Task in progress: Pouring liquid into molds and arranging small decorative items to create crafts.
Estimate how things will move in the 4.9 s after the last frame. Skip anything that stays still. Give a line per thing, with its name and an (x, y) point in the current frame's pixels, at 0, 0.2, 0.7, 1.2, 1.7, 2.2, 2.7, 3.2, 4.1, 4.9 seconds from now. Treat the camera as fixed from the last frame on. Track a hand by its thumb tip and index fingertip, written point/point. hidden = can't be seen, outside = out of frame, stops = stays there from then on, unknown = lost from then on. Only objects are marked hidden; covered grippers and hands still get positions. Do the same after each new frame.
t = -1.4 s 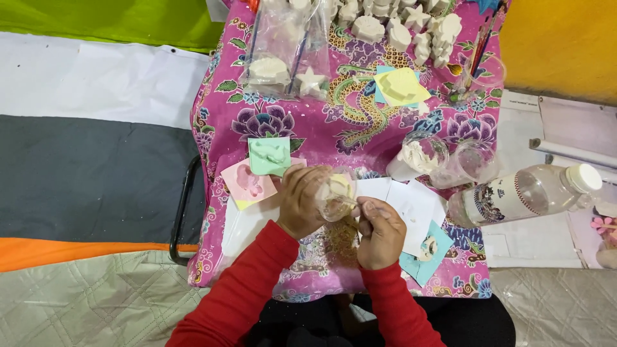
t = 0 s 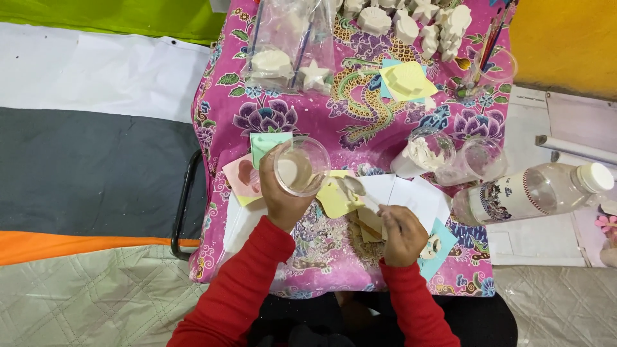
clear plastic cup of liquid plaster: (300, 167) (305, 170) (320, 186) (329, 188) (292, 160) (292, 160) (301, 166) (317, 183) (296, 161) (300, 164)
plaster-coated spoon: (367, 198) (369, 194) (348, 200) (353, 198) (376, 186) (354, 187) (373, 183) (345, 200) (377, 191) (363, 193)
left hand: (324, 169)/(280, 145) (330, 175)/(289, 149) (347, 196)/(333, 176) (349, 197)/(336, 172) (319, 163)/(271, 138) (319, 165)/(272, 143) (327, 174)/(284, 143) (343, 195)/(341, 181) (322, 166)/(277, 141) (326, 167)/(280, 143)
right hand: (389, 210)/(381, 207) (405, 203)/(397, 198) (351, 197)/(342, 197) (369, 199)/(364, 194) (411, 199)/(405, 193) (373, 194)/(367, 192) (408, 196)/(402, 189) (344, 199)/(339, 194) (413, 205)/(406, 198) (382, 204)/(376, 202)

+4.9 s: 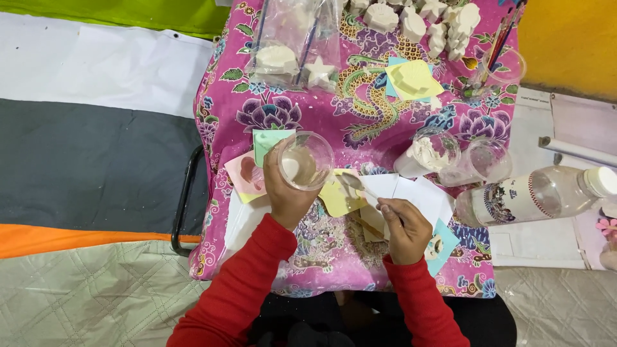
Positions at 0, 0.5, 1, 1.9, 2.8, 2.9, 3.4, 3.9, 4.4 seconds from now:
clear plastic cup of liquid plaster: (303, 162) (316, 169) (328, 184) (314, 166) stops
plaster-coated spoon: (366, 192) (379, 189) (352, 201) (386, 194) (378, 194) (380, 194) (370, 202) stops
left hand: (330, 166)/(283, 140) (335, 178)/(300, 151) (353, 198)/(349, 184) (332, 175)/(296, 148) stops
right hand: (385, 204)/(379, 201) (412, 206)/(404, 199) (353, 201)/(347, 199) (422, 212)/(417, 203) (399, 206)/(394, 202) (400, 206)/(394, 202) (384, 217)/(378, 216) (380, 221)/(374, 221) (384, 221)/(378, 221)

